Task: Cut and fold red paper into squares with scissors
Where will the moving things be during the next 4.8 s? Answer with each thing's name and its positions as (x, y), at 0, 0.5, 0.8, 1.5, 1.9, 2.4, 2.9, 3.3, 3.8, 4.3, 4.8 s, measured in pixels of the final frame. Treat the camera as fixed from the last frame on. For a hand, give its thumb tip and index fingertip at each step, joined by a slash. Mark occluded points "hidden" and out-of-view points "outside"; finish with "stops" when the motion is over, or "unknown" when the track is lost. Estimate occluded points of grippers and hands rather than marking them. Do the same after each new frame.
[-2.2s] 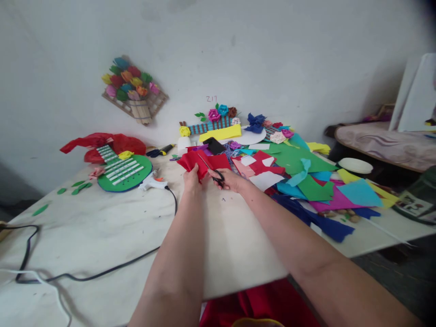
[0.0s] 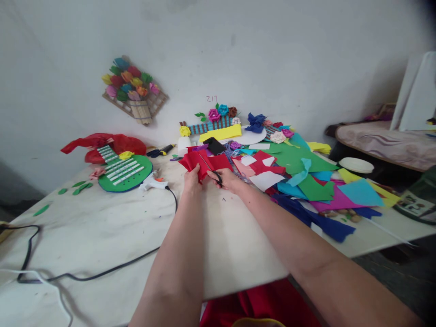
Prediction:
black-handled scissors: (213, 171) (214, 172) (215, 171) (214, 171) (214, 170) (215, 170) (211, 167) (208, 166) stops
folded red paper: (201, 163) (202, 162) (202, 162) (201, 161) (201, 162) (198, 163) (193, 162) stops
right hand: (205, 174)/(212, 179) (209, 169)/(214, 179) (208, 170)/(215, 178) (209, 169)/(215, 177) (208, 171)/(215, 177) (210, 167)/(215, 177) (208, 163)/(210, 173) (202, 166)/(208, 174) (202, 168)/(207, 172) (202, 169)/(205, 171) (202, 170)/(202, 169)

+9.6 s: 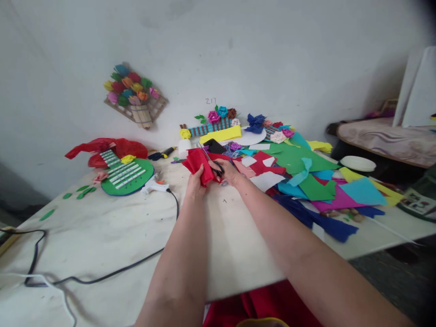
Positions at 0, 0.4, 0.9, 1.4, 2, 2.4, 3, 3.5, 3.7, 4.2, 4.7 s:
black-handled scissors: (212, 163) (213, 163) (213, 162) (213, 161) (225, 153) (207, 170) (203, 174) (203, 174) (203, 174) (203, 174) (210, 173)
folded red paper: (198, 163) (199, 163) (199, 163) (199, 164) (187, 165) (189, 164) (182, 167) (182, 165) (183, 165) (188, 164) (193, 163)
red paper offcut: hidden hidden hidden hidden (214, 175) (214, 175) (214, 175) (214, 158) (231, 151) (256, 158) (250, 161)
left hand: (203, 166)/(203, 164) (205, 166)/(205, 164) (205, 166)/(205, 165) (206, 166)/(208, 164) (192, 165)/(194, 162) (195, 165)/(196, 164) (188, 166)/(190, 166) (189, 165)/(192, 166) (190, 165)/(192, 165) (195, 164)/(197, 164) (200, 163)/(201, 163)
right hand: (209, 163)/(214, 169) (209, 163)/(214, 168) (209, 162)/(214, 167) (210, 161)/(215, 167) (219, 151)/(220, 154) (207, 173)/(208, 173) (219, 164)/(219, 161) (226, 163)/(226, 165) (240, 156)/(239, 155) (231, 157)/(230, 157) (208, 176)/(208, 170)

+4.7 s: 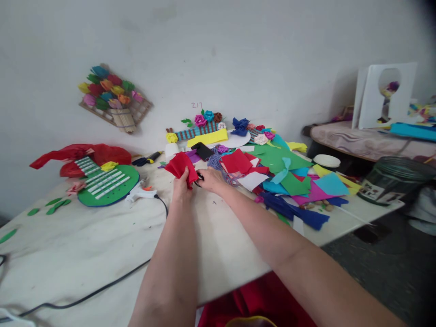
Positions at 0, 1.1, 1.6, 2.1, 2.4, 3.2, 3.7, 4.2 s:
folded red paper: (181, 167) (195, 170) (196, 168) (197, 170) (196, 170) (201, 175) stops
left hand: (188, 167)/(189, 167) (191, 168)/(190, 168) (188, 168)/(190, 169) (189, 167)/(190, 168) (188, 167)/(190, 167) (197, 174)/(195, 171) (194, 171)/(193, 170) (192, 171)/(192, 172)
right hand: (197, 180)/(197, 173) (206, 167)/(213, 173) (207, 166)/(211, 172) (208, 166)/(215, 172) (207, 167)/(211, 172) (204, 175)/(204, 168) (203, 174)/(204, 170) (205, 170)/(206, 171)

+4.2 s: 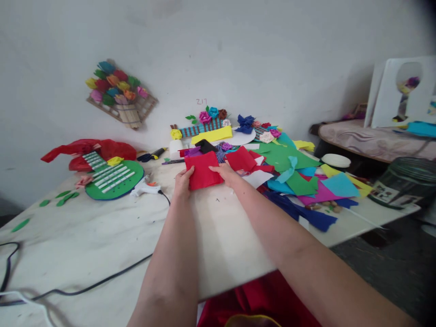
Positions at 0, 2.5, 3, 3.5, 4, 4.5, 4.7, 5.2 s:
folded red paper: (204, 171) (202, 172) (195, 178) (193, 175) (189, 174) (182, 176) (179, 177) (178, 178)
left hand: (196, 167)/(196, 168) (190, 169)/(192, 177) (169, 182)/(171, 186) unknown
right hand: (209, 167)/(210, 168) (208, 170)/(209, 173) (203, 176)/(208, 179) (201, 174)/(203, 176) (201, 176)/(201, 176) (200, 178)/(200, 174) (201, 176)/(200, 174) (191, 188)/(186, 182)

